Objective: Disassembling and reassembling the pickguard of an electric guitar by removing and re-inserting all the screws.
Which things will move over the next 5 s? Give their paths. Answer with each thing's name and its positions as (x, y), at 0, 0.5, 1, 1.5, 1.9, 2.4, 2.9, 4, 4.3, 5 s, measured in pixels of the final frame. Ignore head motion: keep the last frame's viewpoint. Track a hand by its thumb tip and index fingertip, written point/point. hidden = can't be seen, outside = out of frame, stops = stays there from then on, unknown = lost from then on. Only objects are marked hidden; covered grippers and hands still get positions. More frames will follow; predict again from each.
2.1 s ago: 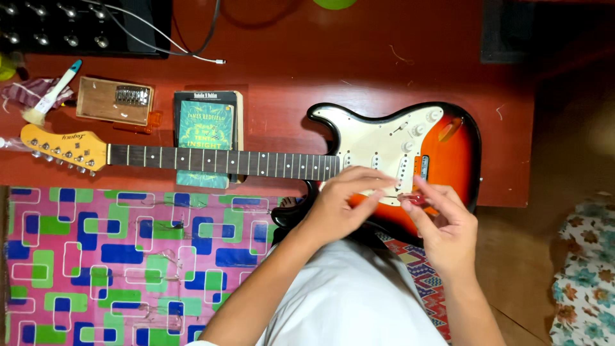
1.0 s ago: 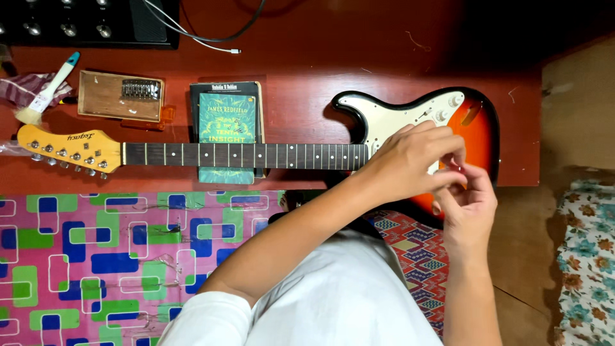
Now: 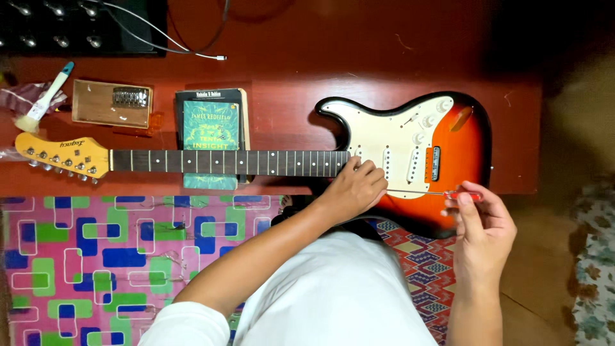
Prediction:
red-handled screwdriver: (450, 195) (473, 194) (478, 184) (482, 180) (478, 179) (466, 177) (476, 176) (436, 200) (426, 191) (426, 188)
left hand: (384, 187)/(378, 188) (378, 184)/(378, 188) (385, 184)/(381, 188) (383, 184)/(379, 184) (379, 194)/(376, 184) (375, 189)/(375, 189) (379, 192)/(374, 187) (376, 190)/(376, 185) (366, 202)/(373, 182) (360, 201)/(372, 181)
right hand: (462, 196)/(466, 184) (489, 193)/(491, 183) (493, 181)/(490, 171) (498, 176)/(494, 165) (492, 175)/(487, 164) (479, 171)/(473, 161) (490, 174)/(482, 163) (435, 199)/(438, 196) (426, 189)/(434, 186) (432, 180)/(451, 162)

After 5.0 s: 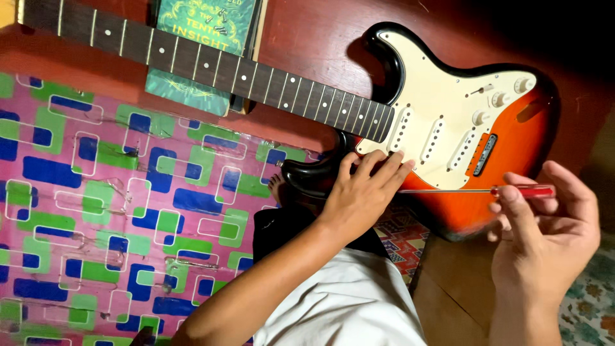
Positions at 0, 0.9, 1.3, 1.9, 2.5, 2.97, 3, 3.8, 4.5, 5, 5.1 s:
red-handled screwdriver: (494, 191) (499, 199) (497, 201) (509, 193) (511, 179) (504, 184) (504, 182) (520, 180) (517, 171) (503, 175) (502, 178)
left hand: (385, 184)/(410, 162) (386, 187)/(411, 161) (390, 187)/(413, 162) (493, 192)/(532, 175) (531, 198)/(569, 187) (545, 206)/(562, 198) (542, 205)/(561, 197) (546, 195)/(558, 180) (550, 193)/(563, 175) (545, 194)/(544, 179) (544, 198)/(536, 177)
right hand: (512, 183)/(544, 166) (525, 202)/(517, 194) (525, 206)/(515, 197) (509, 196)/(527, 188) (491, 184)/(523, 175) (484, 188)/(515, 170) (485, 190)/(516, 170) (479, 185)/(501, 165) (490, 181)/(510, 158) (470, 190)/(502, 164) (472, 187)/(499, 173)

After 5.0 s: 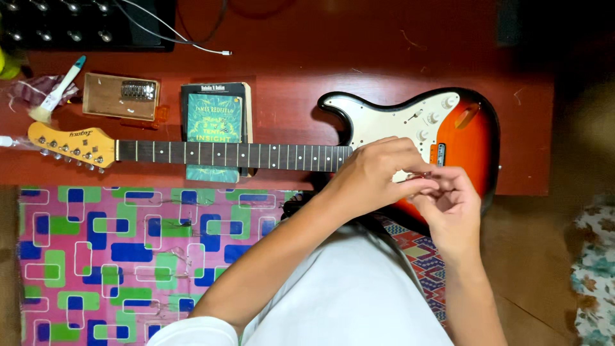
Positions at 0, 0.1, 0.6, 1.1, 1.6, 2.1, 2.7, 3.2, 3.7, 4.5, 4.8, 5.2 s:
red-handled screwdriver: (419, 176) (421, 178) (431, 178) (437, 177) (456, 193) (438, 220) (441, 131) (443, 119) (448, 118) (448, 110) (450, 112) (452, 107)
left hand: (431, 184)/(427, 174) (435, 186)/(426, 174) (426, 190)/(428, 169) (379, 189)/(381, 187) (378, 188)/(380, 186) (382, 188)/(384, 186) (364, 128)/(366, 118) (391, 120)/(392, 116) (393, 118)/(394, 115) (384, 116)/(392, 113) (390, 118)/(393, 116) (391, 118)/(393, 114)
right hand: (413, 191)/(430, 167) (415, 189)/(431, 174) (422, 185)/(432, 169) (447, 171)/(448, 156) (464, 195)/(476, 188) (440, 224)/(442, 217) (451, 137)/(447, 128) (446, 123)/(443, 116) (458, 119)/(453, 114) (454, 110)/(452, 107) (458, 108)/(455, 109) (461, 104)/(457, 105)

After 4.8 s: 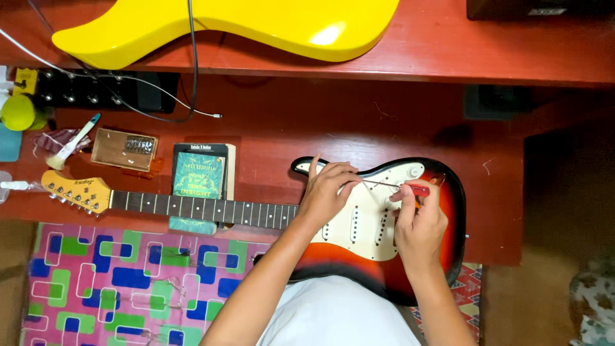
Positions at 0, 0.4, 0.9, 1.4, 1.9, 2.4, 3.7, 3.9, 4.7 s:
red-handled screwdriver: (402, 187) (403, 184) (396, 178) (389, 164) (379, 157) (384, 164) (380, 165) (390, 160) (399, 159)
left hand: (356, 183)/(359, 181) (357, 183)/(359, 180) (355, 181)/(359, 180) (390, 168)/(400, 154) (392, 164)/(387, 150) (396, 168)/(388, 151) (392, 171)/(385, 157) (374, 166)/(377, 151) (360, 181)/(362, 179)
right hand: (408, 185)/(406, 184) (410, 182)/(408, 181) (397, 177)/(401, 176) (385, 173)/(402, 151) (374, 175)/(376, 157) (375, 171)/(384, 156) (374, 170)/(381, 156) (385, 171)/(388, 150) (392, 161)/(399, 144)

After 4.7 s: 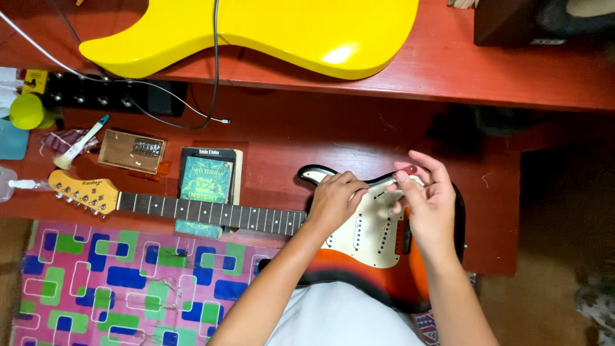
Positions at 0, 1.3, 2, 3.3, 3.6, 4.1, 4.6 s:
red-handled screwdriver: (404, 173) (386, 204) (354, 241) (438, 192) (432, 196) (436, 196) (440, 190)
left hand: (364, 191)/(366, 189) (241, 179)/(243, 176) (204, 184)/(208, 175) (390, 192)/(389, 179) (391, 189)/(389, 178) (394, 190)/(394, 178) (393, 191)/(394, 180)
right hand: (398, 175)/(404, 159) (403, 192)/(387, 188) (372, 232)/(362, 227) (444, 187)/(435, 189) (436, 191)/(429, 194) (437, 190)/(432, 193) (443, 183)/(436, 187)

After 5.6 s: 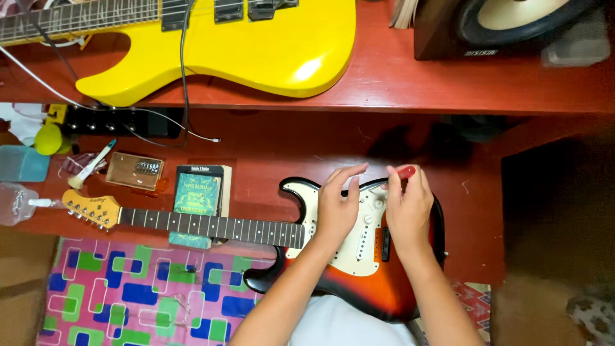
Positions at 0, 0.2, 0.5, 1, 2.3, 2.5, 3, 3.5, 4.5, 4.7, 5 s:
red-handled screwdriver: (400, 175) (404, 179) (409, 180) (382, 171) (399, 184) (399, 188) (400, 188) (399, 191) (383, 178) (384, 183) (382, 185)
left hand: (358, 180)/(369, 163) (392, 172)/(407, 159) (408, 185)/(418, 178) (389, 177)/(379, 169) (360, 184)/(366, 180) (360, 194)/(364, 191) (360, 194)/(364, 192) (358, 195)/(366, 193) (389, 184)/(393, 176) (383, 189)/(387, 178) (386, 191)/(389, 177)
right hand: (392, 167)/(393, 175) (398, 175)/(400, 181) (404, 181)/(398, 179) (380, 181)/(381, 175) (399, 183)/(396, 175) (404, 183)/(402, 179) (409, 184)/(407, 181) (408, 186)/(406, 184) (385, 190)/(394, 167) (380, 195)/(381, 173) (382, 196)/(384, 173)

